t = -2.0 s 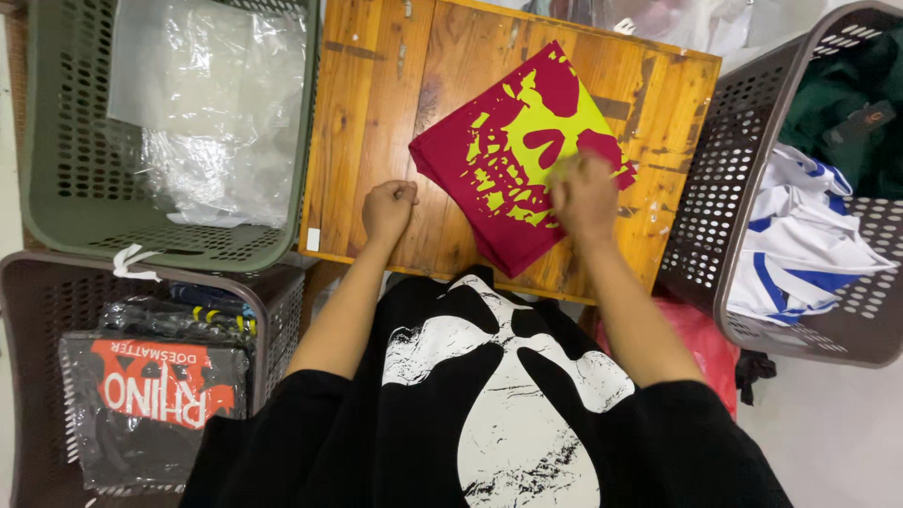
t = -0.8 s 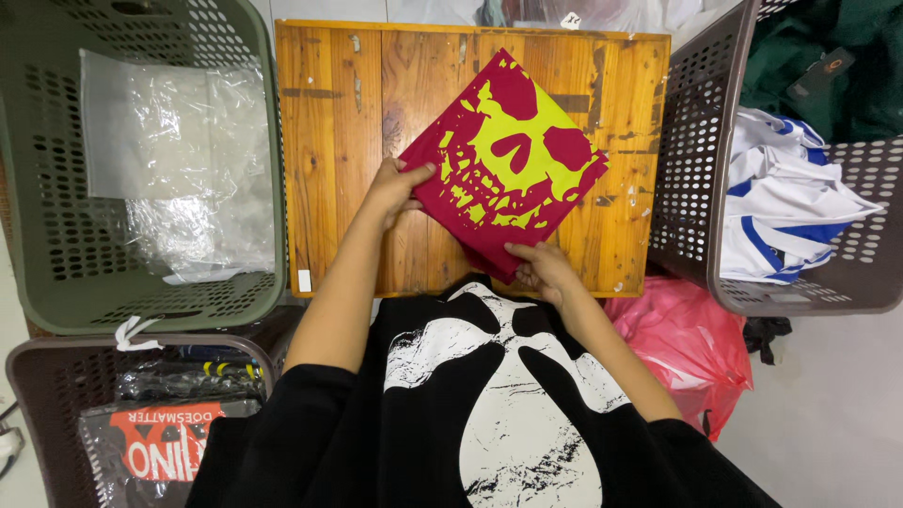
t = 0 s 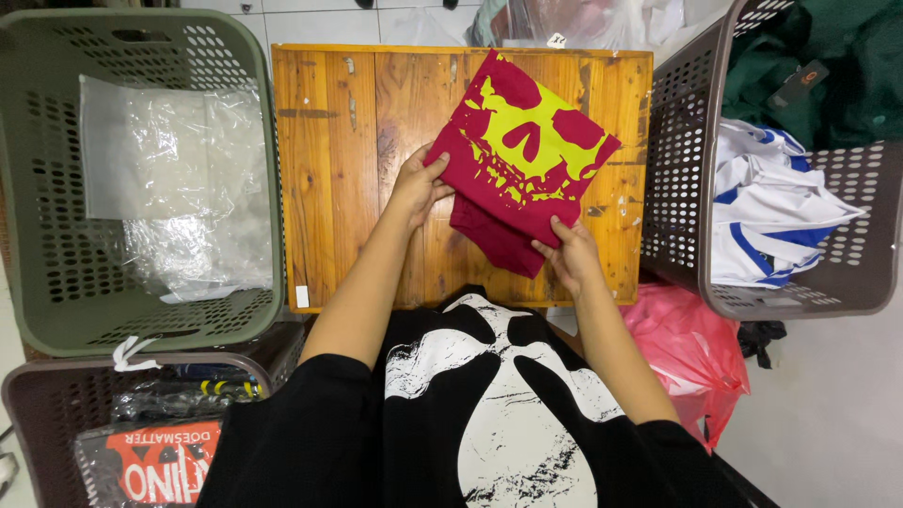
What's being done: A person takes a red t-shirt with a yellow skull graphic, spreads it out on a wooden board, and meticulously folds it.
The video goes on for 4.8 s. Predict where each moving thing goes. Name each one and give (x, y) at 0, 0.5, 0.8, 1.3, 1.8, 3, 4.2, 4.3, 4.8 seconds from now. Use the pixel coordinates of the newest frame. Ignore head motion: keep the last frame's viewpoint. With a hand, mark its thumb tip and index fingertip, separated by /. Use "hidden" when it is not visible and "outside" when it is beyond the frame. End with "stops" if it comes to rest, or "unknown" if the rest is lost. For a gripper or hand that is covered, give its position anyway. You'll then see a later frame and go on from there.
red t-shirt with yellow skull graphic: (519, 158) (534, 155) (534, 153) (532, 169) (517, 178) (478, 224) (459, 220) stops
left hand: (450, 154)/(446, 142) (495, 165)/(492, 140) (505, 238)/(489, 169) (394, 193)/(398, 187) (402, 208)/(335, 194) (355, 179)/(352, 174) (364, 237)/(352, 203) (357, 234)/(336, 213) (342, 187)/(312, 163)
right hand: (553, 217)/(553, 206) (488, 210)/(524, 159) (583, 156)/(586, 133) (643, 133)/(638, 114) (653, 135)/(648, 118) (467, 241)/(472, 207) (416, 329)/(401, 327) (411, 333)/(399, 321) (420, 195)/(421, 158)

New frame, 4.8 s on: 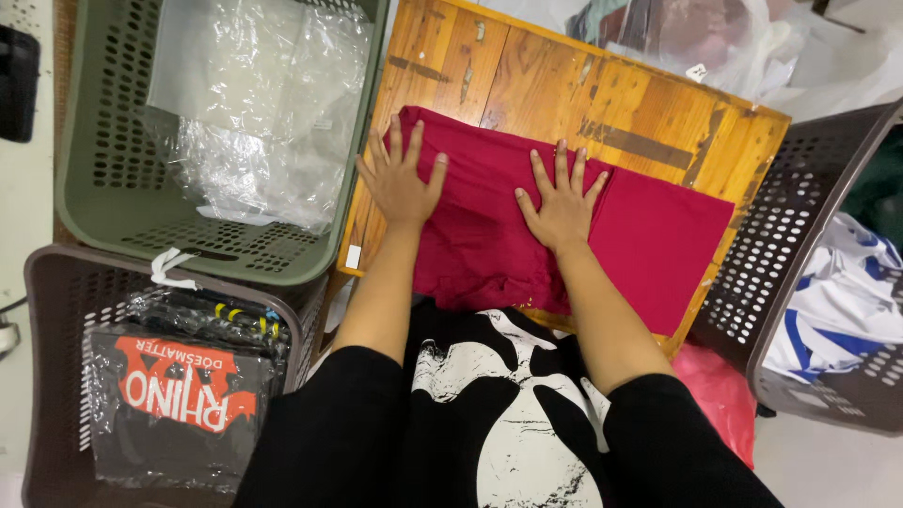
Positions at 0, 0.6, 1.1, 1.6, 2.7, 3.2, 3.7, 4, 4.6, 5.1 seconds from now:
red t-shirt with yellow skull graphic: (550, 230) (539, 206) (544, 208) (543, 192) (549, 180) (549, 181) (549, 198) stops
left hand: (442, 159)/(419, 124) (427, 113)/(410, 81) (431, 104)/(421, 98) (487, 145)/(504, 111) (481, 121)/(487, 77) (433, 173)/(446, 158) (439, 264)/(441, 247) (454, 159)/(460, 158) (448, 141)/(423, 92) (503, 203)/(508, 163)
right hand: (518, 193)/(531, 154) (485, 159)/(495, 122) (576, 138)/(580, 136) (497, 134)/(508, 95) (488, 119)/(507, 83) (493, 225)/(504, 185) (513, 259)/(527, 247) (561, 179)/(568, 177) (554, 187)/(577, 163) (519, 187)/(552, 153)

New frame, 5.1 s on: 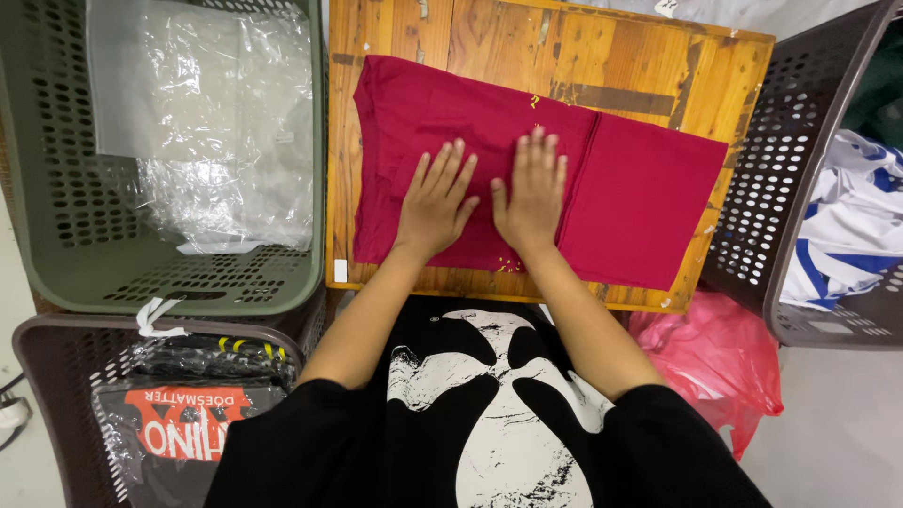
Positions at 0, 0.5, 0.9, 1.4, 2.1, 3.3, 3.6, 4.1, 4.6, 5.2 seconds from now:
red t-shirt with yellow skull graphic: (531, 181) (533, 186) (537, 182) (542, 188) (639, 233) (559, 206) (557, 204) (558, 195) (563, 198) (559, 208)
left hand: (482, 198)/(478, 157) (464, 188)/(453, 143) (477, 167)/(444, 111) (502, 213)/(510, 176) (648, 255)/(649, 210) (513, 228)/(514, 192) (511, 240)/(495, 195) (531, 152)/(537, 116) (519, 178)/(521, 137) (461, 230)/(461, 192)
right hand: (495, 178)/(522, 138) (496, 186)/(510, 142) (490, 181)/(505, 139) (682, 246)/(707, 241) (772, 276)/(802, 246) (583, 246)/(612, 213) (592, 191)/(635, 157) (591, 170)/(601, 134) (606, 211)/(635, 172) (581, 253)/(598, 216)

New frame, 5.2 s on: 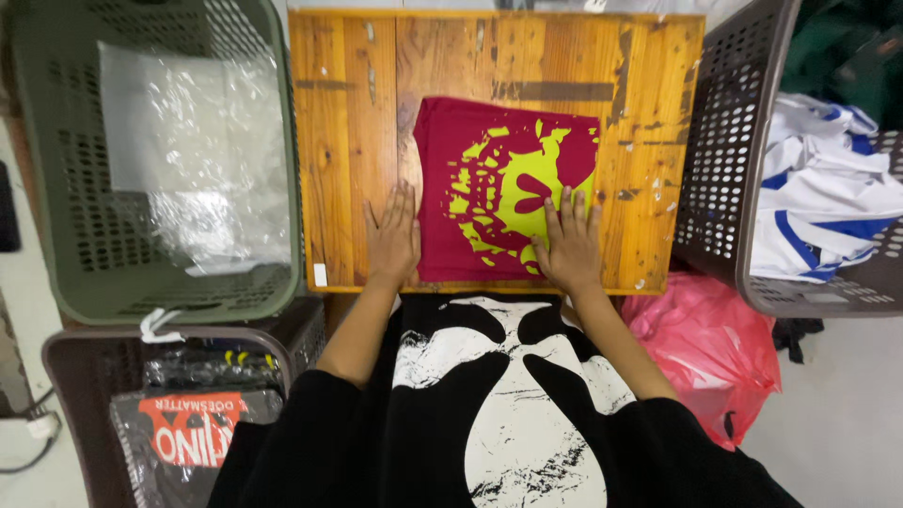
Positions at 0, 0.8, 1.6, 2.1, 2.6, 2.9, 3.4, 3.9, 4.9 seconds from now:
red t-shirt with yellow skull graphic: (505, 193) (514, 193) (469, 209) (500, 209) (484, 186) (486, 188) (483, 183) (479, 181) (491, 177)
left hand: (416, 222)/(413, 187) (473, 202)/(468, 201) (425, 208)/(424, 169) (430, 177)/(427, 160) (413, 183)/(398, 174) (416, 145)/(391, 136) (408, 131)/(398, 128) (393, 120)/(390, 122) (570, 85)/(559, 85)
right hand: (532, 234)/(544, 197) (470, 290)/(468, 234) (531, 251)/(517, 226) (599, 150)/(574, 149) (560, 165)/(579, 159) (553, 123)/(578, 119) (560, 92)/(560, 107) (560, 76)/(569, 66) (577, 194)/(566, 197)

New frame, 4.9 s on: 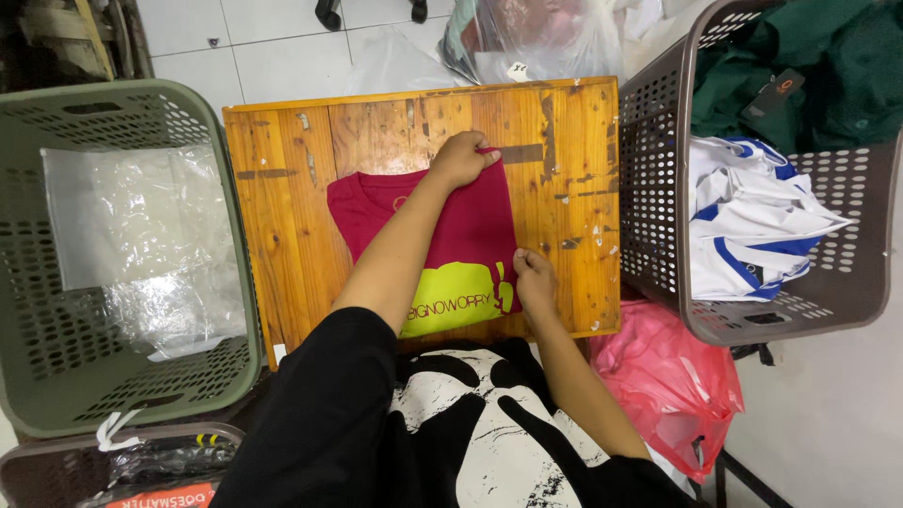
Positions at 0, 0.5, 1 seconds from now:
left hand: (496, 156)/(488, 154) (495, 164)/(483, 144) (490, 142)/(483, 124)
right hand: (518, 255)/(509, 258) (515, 273)/(520, 272) (525, 287)/(545, 270)

